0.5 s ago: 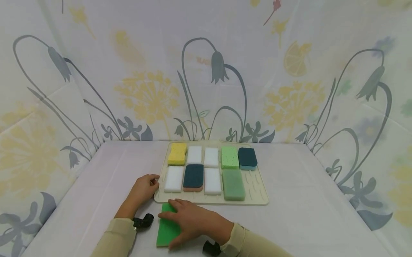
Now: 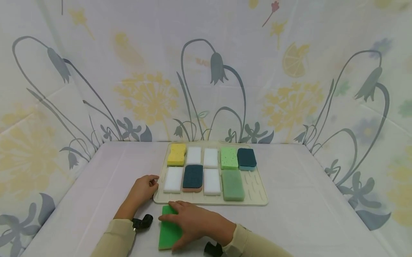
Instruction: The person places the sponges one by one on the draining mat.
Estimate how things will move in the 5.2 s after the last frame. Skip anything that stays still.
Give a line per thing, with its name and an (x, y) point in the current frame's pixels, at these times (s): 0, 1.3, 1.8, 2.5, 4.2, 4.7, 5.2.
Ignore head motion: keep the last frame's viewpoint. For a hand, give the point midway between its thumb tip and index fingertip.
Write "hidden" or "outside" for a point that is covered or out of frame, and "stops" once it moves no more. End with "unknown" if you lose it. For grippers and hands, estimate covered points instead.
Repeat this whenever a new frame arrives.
bright green sponge: (171, 228) (189, 218) (201, 205) (217, 192) (253, 178) (255, 180) (255, 183)
right hand: (167, 232) (185, 221) (198, 211) (215, 198) (250, 182) (253, 184) (252, 187)

